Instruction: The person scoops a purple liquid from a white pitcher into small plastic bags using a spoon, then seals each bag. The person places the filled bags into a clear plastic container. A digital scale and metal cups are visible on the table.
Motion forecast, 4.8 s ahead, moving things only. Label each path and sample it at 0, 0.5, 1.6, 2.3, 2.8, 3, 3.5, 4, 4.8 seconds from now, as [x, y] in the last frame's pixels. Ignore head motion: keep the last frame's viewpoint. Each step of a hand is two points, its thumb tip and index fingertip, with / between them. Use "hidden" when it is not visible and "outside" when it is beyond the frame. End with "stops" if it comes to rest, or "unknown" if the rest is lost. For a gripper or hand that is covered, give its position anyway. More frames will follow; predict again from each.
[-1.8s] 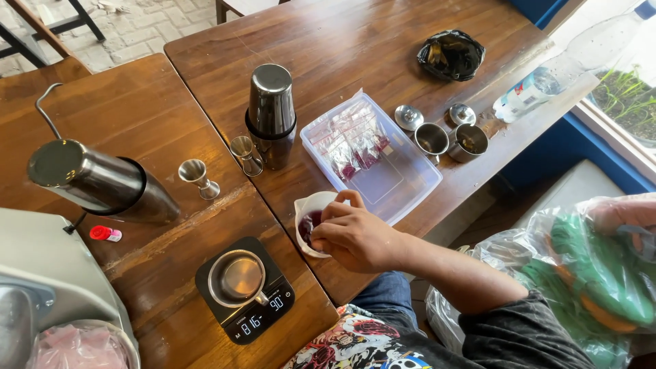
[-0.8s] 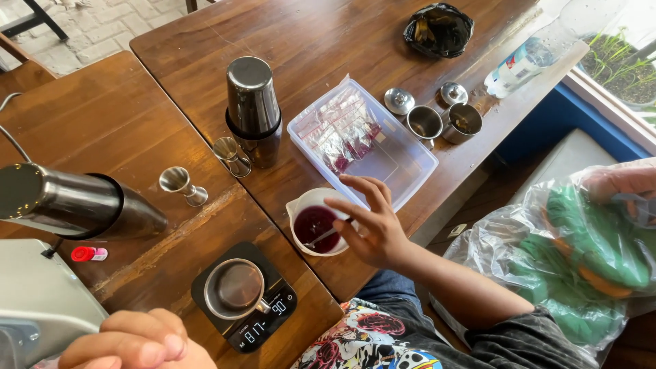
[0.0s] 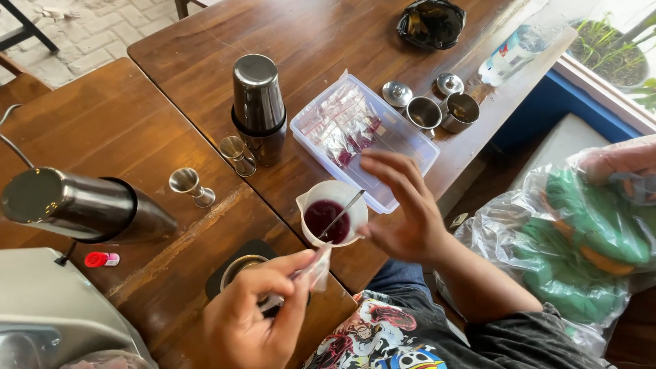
small clear zip bag: [312, 271] [310, 272] [285, 266] [299, 283] [310, 250] [310, 250] [270, 223] [292, 233] [271, 247]
metal spoon: [341, 213] [341, 213] [341, 213] [341, 213] [341, 213] [341, 213] [341, 213] [326, 219] [315, 220]
left hand: [306, 279]/[291, 294] [304, 279]/[287, 274] [282, 276]/[277, 265] [297, 268]/[299, 257] [305, 254]/[307, 248] [305, 251]/[303, 251] [266, 232]/[265, 217] [289, 239]/[283, 236] [259, 253]/[258, 247]
right hand: [355, 236]/[359, 170] [319, 284]/[318, 253] [304, 260]/[300, 250] [314, 262]/[303, 257] [326, 260]/[320, 251] [327, 263]/[319, 249] [361, 234]/[361, 189] [346, 207]/[352, 203] [331, 231]/[329, 229]

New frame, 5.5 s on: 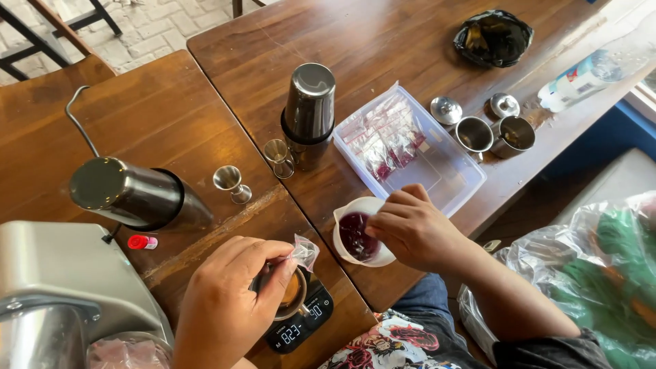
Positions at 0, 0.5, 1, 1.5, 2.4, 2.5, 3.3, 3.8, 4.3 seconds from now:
small clear zip bag: [303, 252] [309, 259] [306, 254] [304, 248] [297, 247] [295, 246] [289, 256] [288, 252] [283, 246]
metal spoon: [362, 238] [356, 240] [333, 248] [327, 254] [328, 259] [333, 272] [339, 262] [340, 262] [350, 254]
left hand: [286, 258]/[288, 255] [295, 265]/[292, 263] [292, 258]/[291, 254] [291, 253]/[290, 251] [284, 251]/[284, 250] [282, 251]/[281, 250] [276, 250]/[272, 257] [273, 248]/[270, 253] [270, 244]/[266, 251]
right hand: [366, 232]/[372, 233] [361, 231]/[366, 232] [366, 231]/[366, 232] [364, 235]/[364, 235] [369, 238]/[368, 237] [371, 244]/[370, 244] [384, 223]/[378, 224] [384, 223]/[378, 224] [395, 227]/[390, 220]

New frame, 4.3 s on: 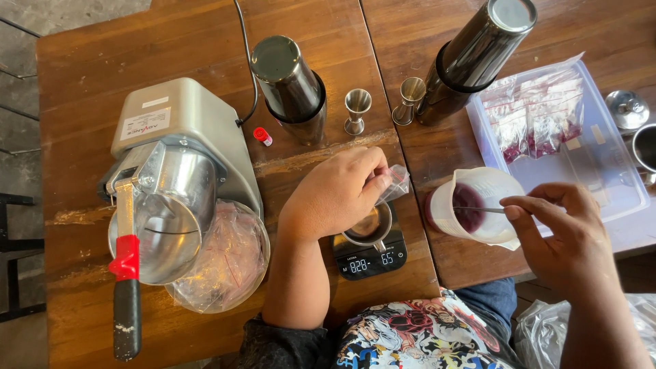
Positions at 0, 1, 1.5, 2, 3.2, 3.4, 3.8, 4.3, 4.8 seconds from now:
small clear zip bag: [396, 182] [374, 182] [371, 182] [369, 180] [362, 182] [360, 181] [359, 179] [379, 202] [444, 239]
metal spoon: [484, 210] [486, 207] [457, 210] [446, 209] [480, 227] [475, 219] [472, 218] [483, 223] [497, 221]
white plastic pitcher: [477, 206] [476, 195] [443, 204] [434, 202] [475, 216] [483, 206] stops
left hand: [385, 175]/[377, 182] [364, 190]/[359, 193] [358, 189]/[355, 189] [356, 186]/[350, 189] [344, 184]/[340, 184] [343, 182]/[338, 182] [343, 181]/[338, 180] [364, 204]/[363, 200] [423, 237]/[428, 233]
right hand: [512, 212]/[508, 203] [517, 195]/[504, 200] [469, 196]/[467, 201] [451, 196]/[444, 190] [527, 224]/[500, 224] [522, 223]/[498, 222] [508, 226]/[492, 222] [495, 225]/[505, 213] [474, 308]/[496, 256]

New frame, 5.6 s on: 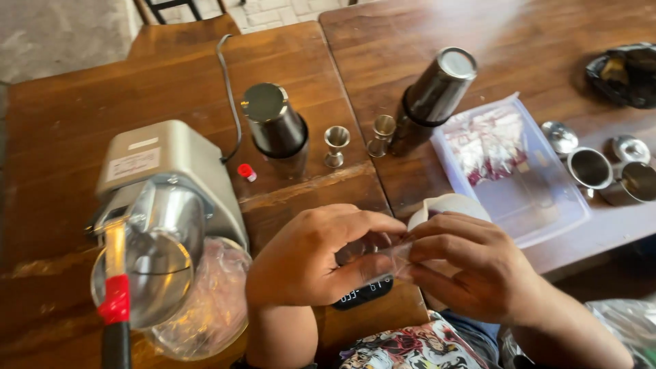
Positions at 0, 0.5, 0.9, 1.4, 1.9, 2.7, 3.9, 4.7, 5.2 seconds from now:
small clear zip bag: [395, 257] [366, 213] [347, 192] [346, 211] [281, 187] [363, 245] [361, 233] [358, 233] [331, 238]
steel cup with handle: [364, 251] [364, 251] [364, 251] [349, 243] [374, 241] [410, 224] [388, 209] [377, 216] [397, 213]
left hand: [391, 260]/[404, 234] [359, 225]/[358, 216] [335, 201]/[335, 196] [331, 207]/[331, 197] [264, 200]/[254, 187] [358, 256]/[354, 248] [360, 242]/[354, 238] [358, 241]/[351, 237] [327, 252]/[322, 244]
right hand: [404, 275]/[409, 258] [424, 278]/[441, 217] [364, 294]/[386, 268] [355, 274]/[370, 279] [386, 281]/[395, 275] [447, 255]/[448, 250] [409, 243]/[423, 246] [393, 254]/[412, 258] [427, 252]/[444, 240]

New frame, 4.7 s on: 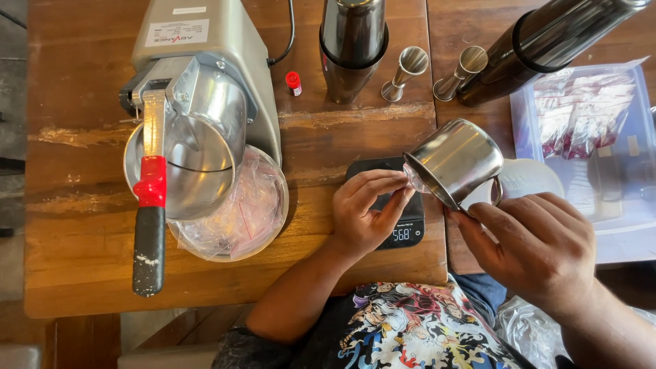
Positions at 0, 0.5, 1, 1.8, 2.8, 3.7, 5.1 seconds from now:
small clear zip bag: [415, 178] [388, 176] [404, 171] [452, 155] [614, 291] [603, 275] [579, 275]
steel cup with handle: [454, 164] [477, 166] [421, 197] [397, 200] [446, 187] stops
left hand: [412, 188]/[407, 181] [381, 191]/[375, 181] [376, 204]/[359, 173] [409, 154]/[418, 138] [626, 311]/[622, 250] [599, 274]/[588, 253] [607, 288]/[594, 282]
right hand: [454, 211]/[475, 219] [490, 217]/[515, 209] [413, 237]/[416, 240] [388, 243]/[404, 233] [598, 309]/[630, 292] [606, 293]/[601, 266] [639, 305]/[616, 287]

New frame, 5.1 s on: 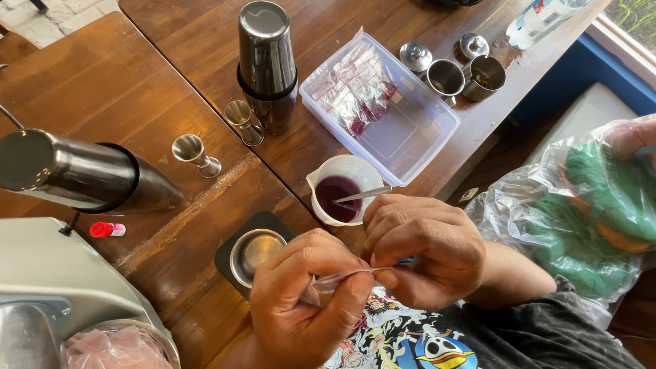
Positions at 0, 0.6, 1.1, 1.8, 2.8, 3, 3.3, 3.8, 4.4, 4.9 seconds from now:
small clear zip bag: [343, 279] [360, 259] [361, 260] [365, 266] [336, 254] [333, 258] [330, 254] [306, 267] [269, 248] [272, 234]
left hand: [367, 273]/[361, 271] [342, 270]/[341, 253] [348, 265]/[349, 256] [351, 275]/[351, 264] [311, 257]/[316, 252] [306, 258]/[312, 257] [304, 261]/[310, 254] [269, 278]/[265, 260] [229, 255]/[226, 241] [225, 247]/[220, 233]
right hand: [380, 280]/[377, 262] [394, 270]/[379, 240] [366, 271]/[361, 251] [371, 272]/[369, 253] [361, 257]/[364, 243] [352, 259]/[356, 246] [357, 252]/[347, 231] [461, 251]/[448, 247] [478, 329]/[465, 341] outside

